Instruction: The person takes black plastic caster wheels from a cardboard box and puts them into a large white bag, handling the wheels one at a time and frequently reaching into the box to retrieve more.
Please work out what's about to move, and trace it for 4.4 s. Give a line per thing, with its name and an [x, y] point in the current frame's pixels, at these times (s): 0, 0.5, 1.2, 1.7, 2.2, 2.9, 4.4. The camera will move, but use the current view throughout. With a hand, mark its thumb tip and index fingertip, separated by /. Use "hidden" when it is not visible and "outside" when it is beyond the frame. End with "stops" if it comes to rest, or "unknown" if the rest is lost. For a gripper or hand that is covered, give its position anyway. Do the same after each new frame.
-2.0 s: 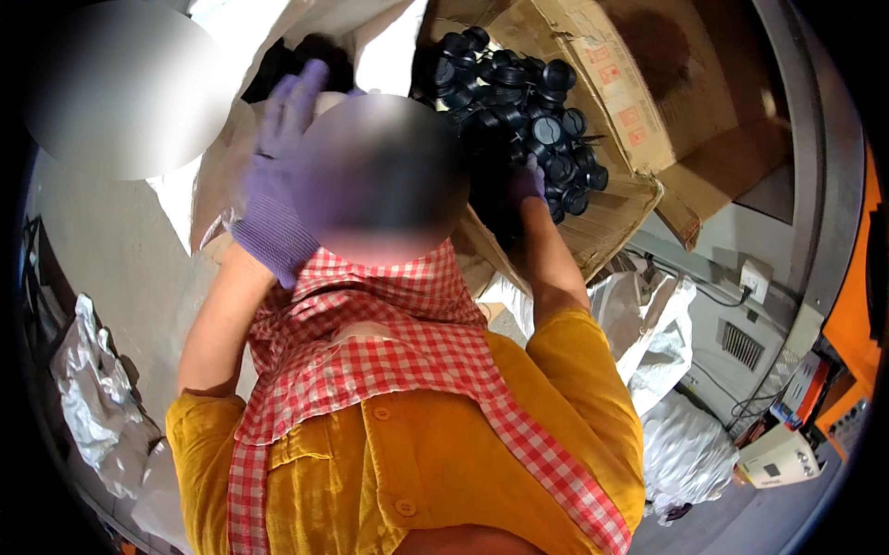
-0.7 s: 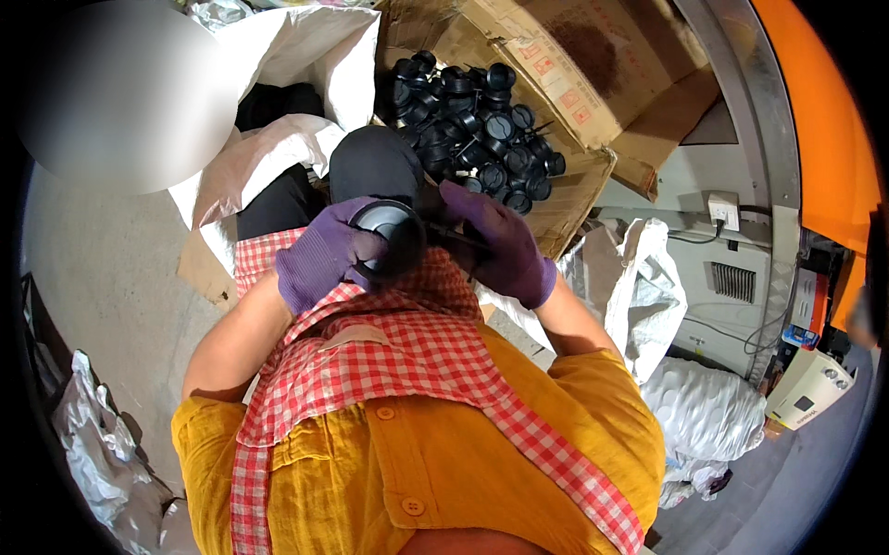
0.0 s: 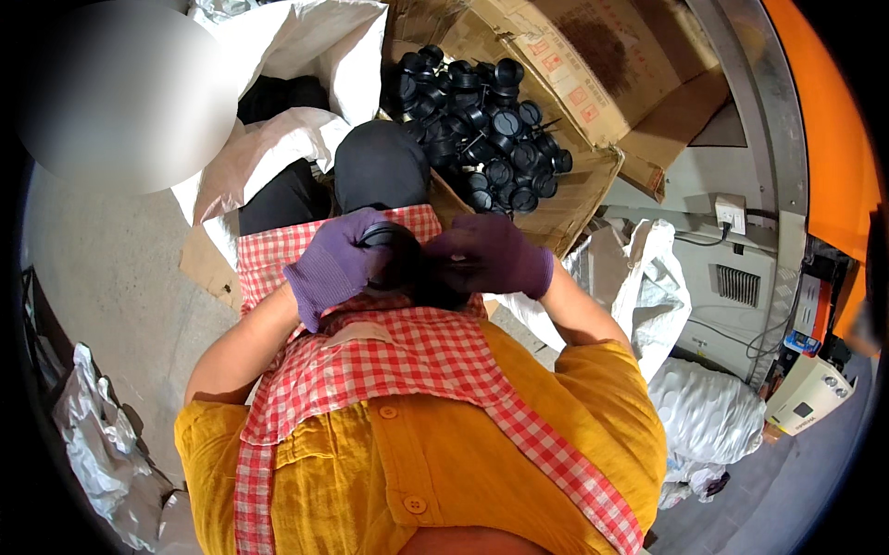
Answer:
black plastic wheel pair: [410, 264] [414, 271] [430, 241] hidden hidden hidden hidden
black plastic wheel pair: hidden hidden hidden hidden hidden [487, 163] [436, 220]
bunch of thin black plastic stems: [458, 242] [473, 242] [512, 204] [544, 180] hidden hidden [532, 200]
left hand: [386, 251]/[392, 237] [398, 253]/[407, 232] [404, 231]/[418, 218] [398, 227]/[411, 188] [347, 152]/[346, 108] [437, 147]/[435, 98] [428, 224]/[451, 196]
right hand: [446, 267]/[427, 248] [431, 268]/[424, 254] [453, 201]/[462, 198] [526, 178]/[533, 172] [511, 159]/[516, 154] [506, 177]/[497, 164] [471, 197]/[476, 179]

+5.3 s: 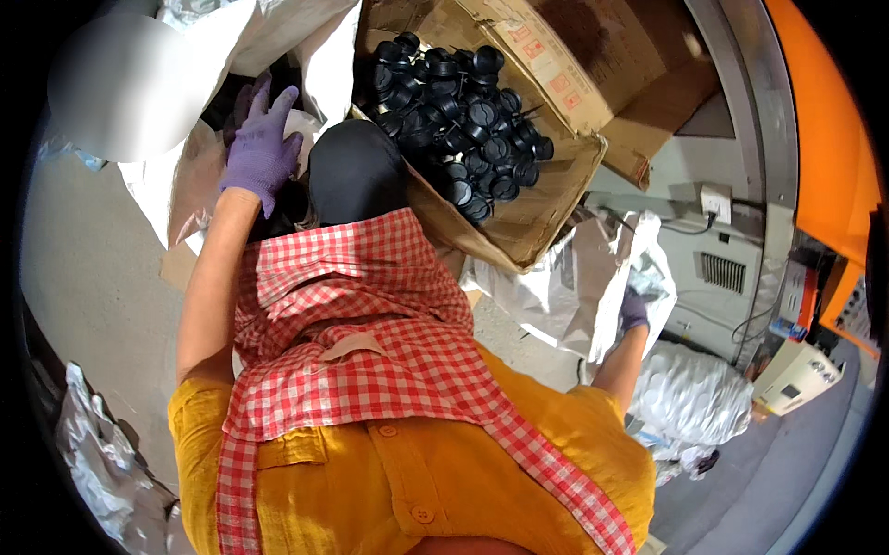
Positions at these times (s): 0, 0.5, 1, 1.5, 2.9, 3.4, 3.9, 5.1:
black plastic wheel pair: hidden hidden [474, 112] [428, 95] [429, 172] hidden hidden hidden
black plastic wheel pair: hidden hidden hidden hidden hidden [489, 122] [407, 140] [420, 211]
left hand: [288, 132]/[292, 83] [295, 129]/[294, 105] [307, 130]/[308, 112] [427, 159]/[415, 108] [412, 190]/[438, 148] [298, 118]/[303, 67] [398, 146]/[401, 100] [418, 216]/[436, 174]
right hand: [631, 282]/[630, 282] [527, 153]/[536, 144] [483, 132]/[479, 119] [429, 180]/[443, 154] [464, 137]/[459, 130] [486, 130]/[490, 131] [462, 174]/[483, 123] [440, 154]/[444, 137]

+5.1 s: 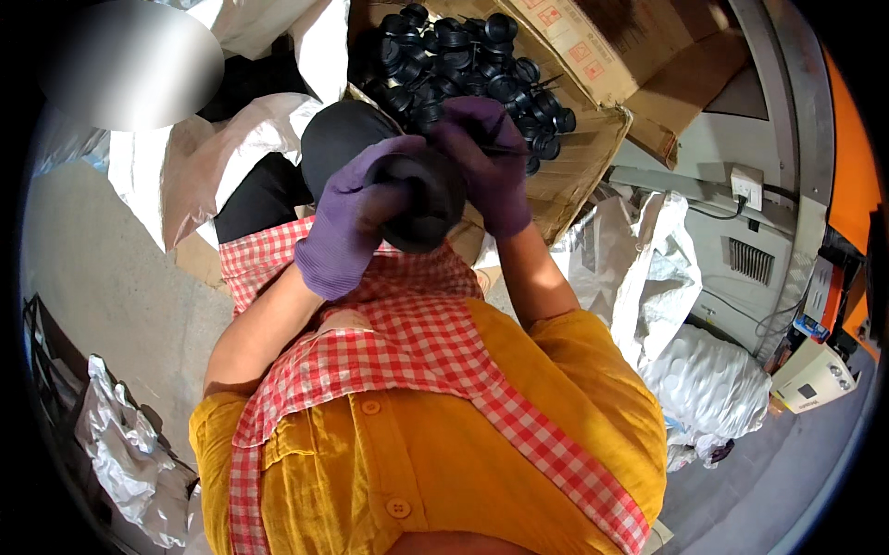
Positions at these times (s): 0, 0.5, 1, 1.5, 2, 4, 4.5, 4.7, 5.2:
black plastic wheel pair: [417, 198] [266, 103] hidden hidden hidden hidden hidden hidden hidden
black plastic wheel pair: hidden hidden hidden hidden [503, 137] [308, 220] [372, 186] hidden hidden
bunch of thin black plastic stems: [493, 143] hidden hidden hidden hidden [523, 194] hidden hidden hidden
left hand: [414, 204]/[434, 157] [254, 107]/[261, 68] [266, 124]/[268, 99] [339, 101]/[342, 79] [266, 137]/[265, 117] [267, 239]/[277, 177] [362, 173]/[375, 128] [280, 108]/[274, 65] [284, 116]/[281, 97]
right hand: [441, 133]/[444, 114] [501, 142]/[504, 144] [478, 165]/[484, 165] [501, 153]/[500, 141] [494, 148]/[501, 143] [504, 215]/[483, 221] [509, 109]/[506, 106] [472, 111]/[473, 111] [447, 93]/[445, 84]

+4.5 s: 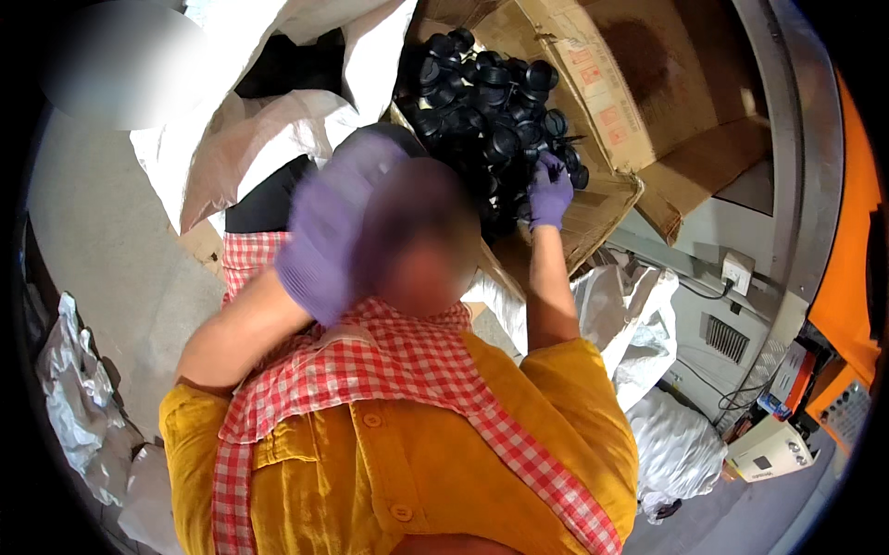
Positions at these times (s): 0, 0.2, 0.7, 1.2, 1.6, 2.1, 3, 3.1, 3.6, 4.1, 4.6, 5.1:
black plastic wheel pair: hidden hidden hidden [476, 107] [372, 201] [344, 282] [405, 246] [412, 257] hidden hidden hidden hidden
black plastic wheel pair: hidden hidden hidden hidden hidden hidden hidden hidden hidden [441, 122] [451, 133] [381, 177]
bunch of thin black plastic stems: hidden hidden hidden [515, 190] [460, 220] [381, 264] [479, 207] [466, 199] [473, 182] [481, 165] [488, 149] [465, 203]
left hand: [394, 206]/[420, 168] [322, 113]/[329, 68] [324, 121]/[326, 101] [409, 137]/[394, 81] [318, 237]/[364, 185] [330, 280]/[362, 250] [399, 252]/[421, 225] [403, 252]/[427, 212] [299, 93]/[319, 42] [317, 135]/[327, 108] [430, 178]/[456, 116] [338, 171]/[351, 128]
right hand: [532, 160]/[530, 157] [494, 151]/[494, 151] [473, 126]/[472, 116] [478, 164]/[471, 149] [431, 228]/[436, 196] [381, 290]/[379, 263] [438, 202]/[429, 189] [431, 195]/[429, 185] [481, 142]/[482, 147] [450, 121]/[450, 125] [455, 139]/[443, 119] [413, 233]/[403, 180]

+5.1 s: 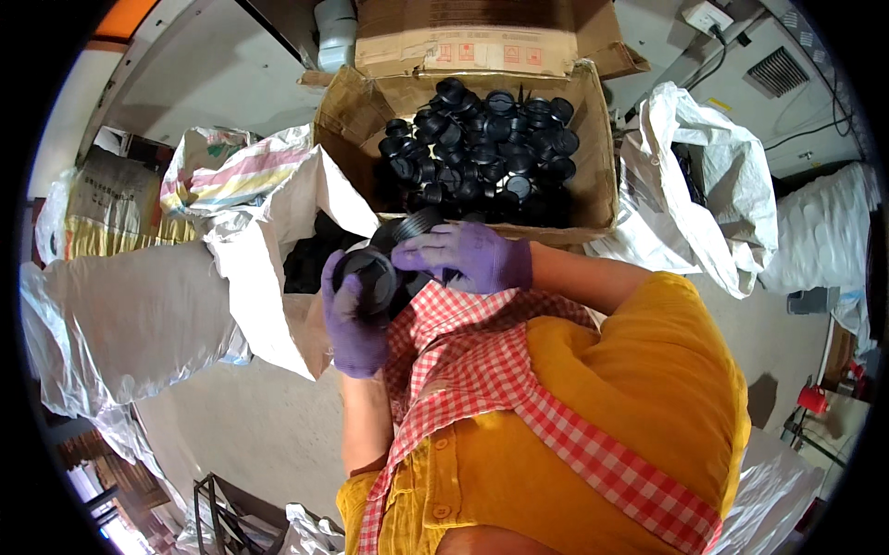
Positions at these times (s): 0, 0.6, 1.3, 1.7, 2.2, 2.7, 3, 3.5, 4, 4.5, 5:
black plastic wheel pair: [386, 261] [444, 350] [407, 295] [386, 273] hidden hidden hidden hidden hidden hidden hidden
black plastic wheel pair: hidden hidden hidden hidden hidden hidden hidden hidden [360, 227] [403, 299] [371, 342]
bunch of thin black plastic stems: [442, 226] [457, 299] [441, 223] [554, 160] hidden hidden hidden hidden hidden hidden hidden
left hand: [358, 280]/[349, 254] [414, 368]/[418, 348] [417, 314]/[412, 286] [353, 269]/[346, 246] [333, 272]/[316, 254] [335, 300]/[328, 289] [337, 305]/[331, 294] [349, 295]/[349, 293] [394, 248]/[366, 218] [420, 331]/[410, 284] [345, 393]/[322, 299]
right hand: [442, 272]/[396, 251] [482, 350]/[482, 348] [411, 246]/[395, 235] [546, 149]/[540, 136] [731, 139]/[741, 129] [536, 196]/[535, 182] [545, 197]/[546, 187] [531, 189]/[532, 177] [409, 241]/[396, 242] [441, 323]/[448, 298] [354, 270]/[343, 266]

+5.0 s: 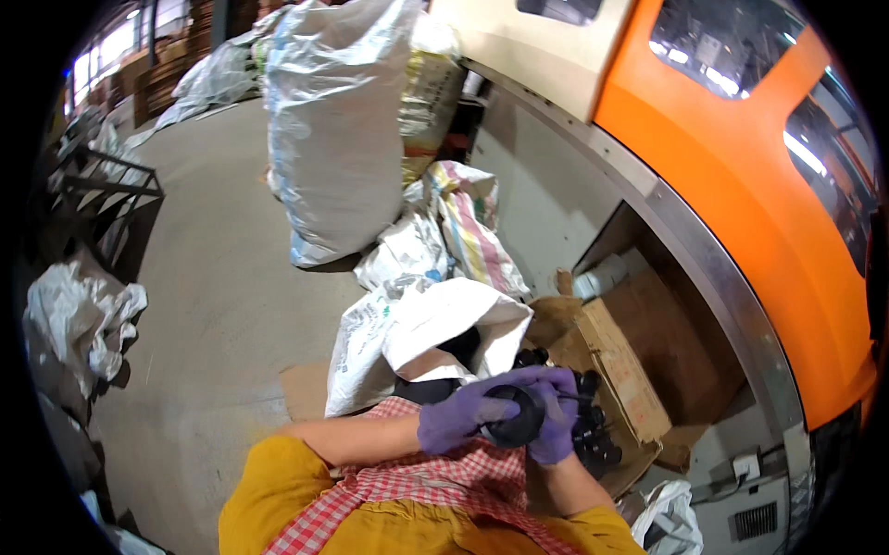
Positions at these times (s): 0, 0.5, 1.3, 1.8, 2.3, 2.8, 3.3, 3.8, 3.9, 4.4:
black plastic wheel pair: [513, 415] [519, 436] hidden hidden hidden hidden hidden hidden hidden hidden
left hand: [517, 412]/[551, 379] [522, 438]/[535, 412] [453, 349]/[447, 340] [441, 345]/[438, 341] [437, 346]/[436, 339] [433, 352]/[434, 345] [449, 351]/[450, 345] [443, 352]/[441, 346] stops
right hand: [539, 387]/[540, 380] [550, 403]/[552, 382] [401, 463]/[388, 442] [368, 421]/[358, 394] [370, 424]/[360, 392] [386, 424]/[377, 391] [701, 525]/[703, 527] [620, 448]/[625, 441] [588, 458]/[594, 456] [585, 428]/[591, 422]

